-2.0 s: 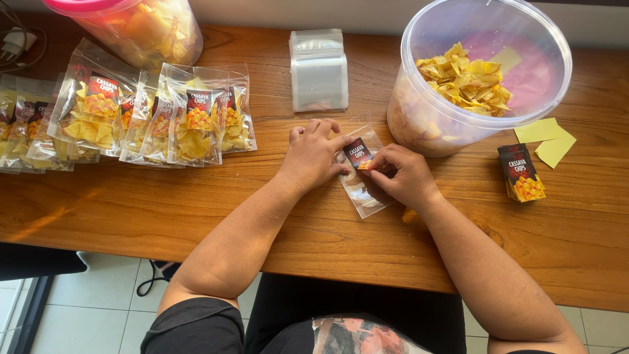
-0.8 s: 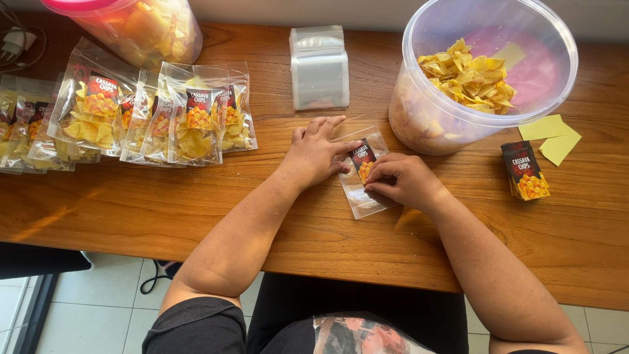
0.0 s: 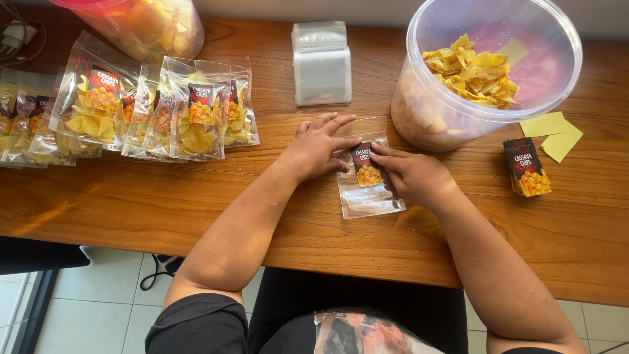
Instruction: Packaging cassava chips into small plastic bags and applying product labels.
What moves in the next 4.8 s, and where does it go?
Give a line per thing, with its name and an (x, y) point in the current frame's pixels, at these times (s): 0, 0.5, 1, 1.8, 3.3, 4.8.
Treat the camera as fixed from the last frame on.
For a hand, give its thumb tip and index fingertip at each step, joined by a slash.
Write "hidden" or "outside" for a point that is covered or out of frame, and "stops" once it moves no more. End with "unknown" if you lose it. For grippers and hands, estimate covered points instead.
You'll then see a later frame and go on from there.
small clear zip bag: (369, 175) (366, 173) (363, 171) (357, 175) (367, 164) (375, 151)
cassava chips sticker label: (367, 164) (364, 163) (365, 163) (361, 167) (374, 153) (383, 144)
left hand: (347, 170)/(358, 145) (349, 171)/(358, 143) (348, 162)/(354, 136) (352, 131)/(350, 90) (368, 151)/(361, 137) (366, 168)/(364, 150)
right hand: (391, 168)/(373, 158) (375, 186)/(368, 181) (370, 207)/(353, 191) (393, 159)/(397, 136) (381, 152)/(380, 154) (396, 148)/(394, 151)

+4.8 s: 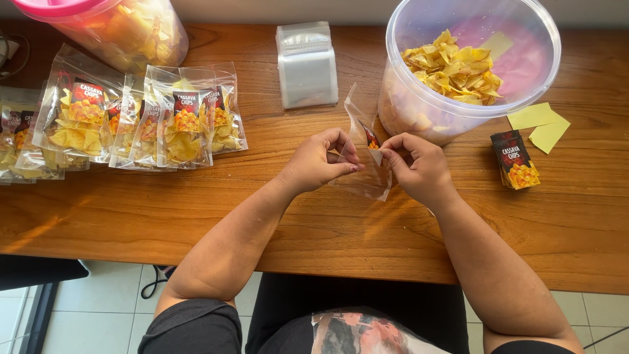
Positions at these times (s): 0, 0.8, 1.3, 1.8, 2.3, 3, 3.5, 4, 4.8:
small clear zip bag: (365, 152) (357, 162) (353, 182) (347, 174) (347, 174) (348, 180) (365, 175) stops
cassava chips sticker label: (372, 145) (365, 149) (382, 165) (405, 163) (376, 164) (393, 129) (354, 159) (361, 153) (362, 153)
left hand: (356, 169)/(354, 151) (360, 174)/(354, 165) (351, 194)/(347, 177) (357, 180)/(336, 111) (368, 170)/(364, 161) (343, 173)/(344, 162) (345, 171)/(343, 149) (350, 176)/(340, 143) (351, 176)/(349, 141)
right hand: (385, 149)/(383, 151) (369, 167)/(372, 167) (396, 165)/(396, 167) (415, 164)/(411, 156) (421, 150)/(389, 161) (409, 143)/(423, 145) (364, 176)/(372, 175) (369, 165)/(377, 166) (371, 162)/(378, 162)

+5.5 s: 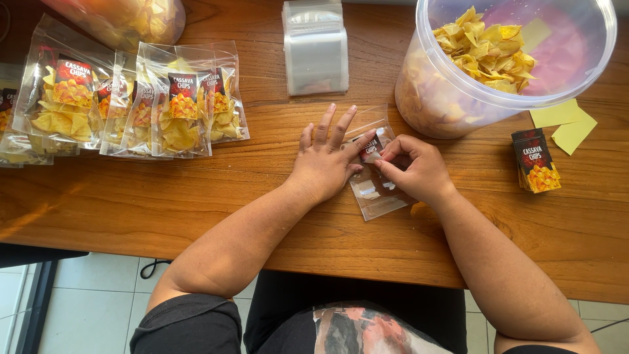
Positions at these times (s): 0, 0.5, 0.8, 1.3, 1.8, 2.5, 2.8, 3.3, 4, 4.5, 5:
small clear zip bag: (376, 167) (376, 167) (376, 167) (376, 167) (376, 167) (376, 167) (376, 167) (369, 170) (363, 157) (326, 135) (335, 131)
cassava chips sticker label: (371, 148) (371, 148) (370, 149) (369, 151) (371, 155) (374, 158) (371, 156) (368, 163) (372, 153) (334, 133) (339, 130)
right hand: (378, 162)/(386, 161) (378, 164)/(385, 162) (378, 164)/(385, 161) (378, 164)/(386, 161) (378, 172)/(386, 172) (375, 176)/(370, 161) (377, 203)/(364, 180) (399, 157)/(398, 139) (397, 152)/(406, 151) (365, 183)/(371, 169) (372, 171)/(377, 145)

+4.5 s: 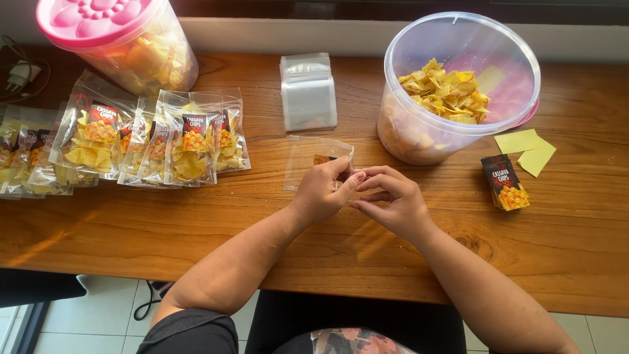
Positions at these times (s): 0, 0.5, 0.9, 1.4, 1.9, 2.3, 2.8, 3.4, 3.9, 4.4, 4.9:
small clear zip bag: (317, 162) (326, 160) (326, 160) (328, 157) (336, 156) (329, 161) (334, 155) (326, 146) (319, 151) (322, 157) (314, 160)
cassava chips sticker label: (324, 160) (329, 159) (328, 158) (330, 156) (334, 157) (327, 163) (345, 159) (333, 152) (322, 153) (318, 158) (314, 157)
left hand: (363, 175)/(349, 185) (369, 189)/(355, 188) (366, 191)/(355, 187) (368, 186)/(355, 184) (370, 191)/(356, 196) (358, 182)/(351, 186) (359, 181)/(351, 185) (345, 174)/(335, 183) (349, 179)/(343, 186) (366, 195)/(357, 183) (370, 187)/(378, 154)
right hand: (354, 203)/(358, 191) (360, 194)/(363, 171) (362, 195)/(364, 167) (361, 196)/(363, 164) (365, 187)/(367, 183) (359, 188)/(368, 195) (365, 186)/(377, 195) (367, 179)/(354, 191) (354, 207)/(349, 167) (368, 192)/(357, 166) (373, 182)/(362, 185)

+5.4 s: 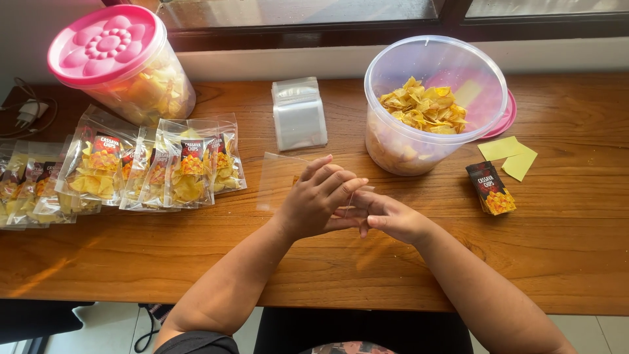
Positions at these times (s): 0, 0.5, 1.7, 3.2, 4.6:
small clear zip bag: (305, 182) (328, 182) (335, 176) (342, 177) (344, 174)
cassava chips sticker label: (322, 185) (338, 195) hidden (334, 175) (337, 171)
left hand: (363, 222)/(363, 182) (343, 201)/(354, 171) (341, 184)/(353, 167) (311, 169)/(318, 145) (327, 180)/(330, 147)
right hand: (369, 221)/(337, 192) (385, 224)/(346, 187) (346, 220)/(338, 183) (365, 208)/(357, 171) (363, 192)/(362, 175)

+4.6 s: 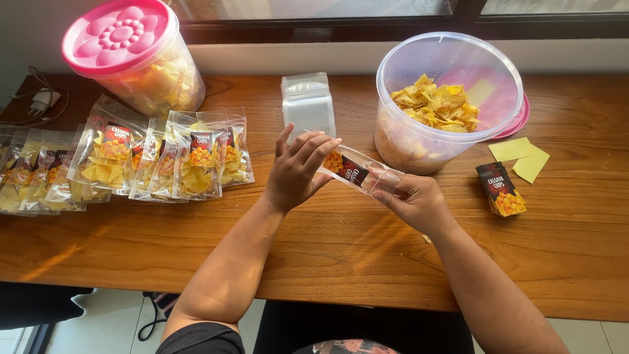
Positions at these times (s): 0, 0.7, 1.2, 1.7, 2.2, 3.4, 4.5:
small clear zip bag: (352, 170) (340, 185) (351, 195) (348, 193) (342, 182) (336, 171) (326, 171)
cassava chips sticker label: (345, 167) hidden hidden hidden hidden (322, 183) (317, 180)
handful of yellow cassava chips: hidden hidden hidden hidden hidden (392, 113) (350, 152)
left hand: (334, 176)/(338, 142) (358, 206)/(348, 163) (360, 216)/(362, 173) (358, 209)/(358, 169) (353, 196)/(345, 160) (354, 189)/(332, 154) (353, 188)/(322, 139)
right hand: (371, 189)/(370, 172) (411, 177)/(409, 182) (421, 124)/(422, 84) (418, 138)/(397, 121) (410, 141)/(402, 131) (395, 111)/(398, 105) (352, 156)/(358, 144)

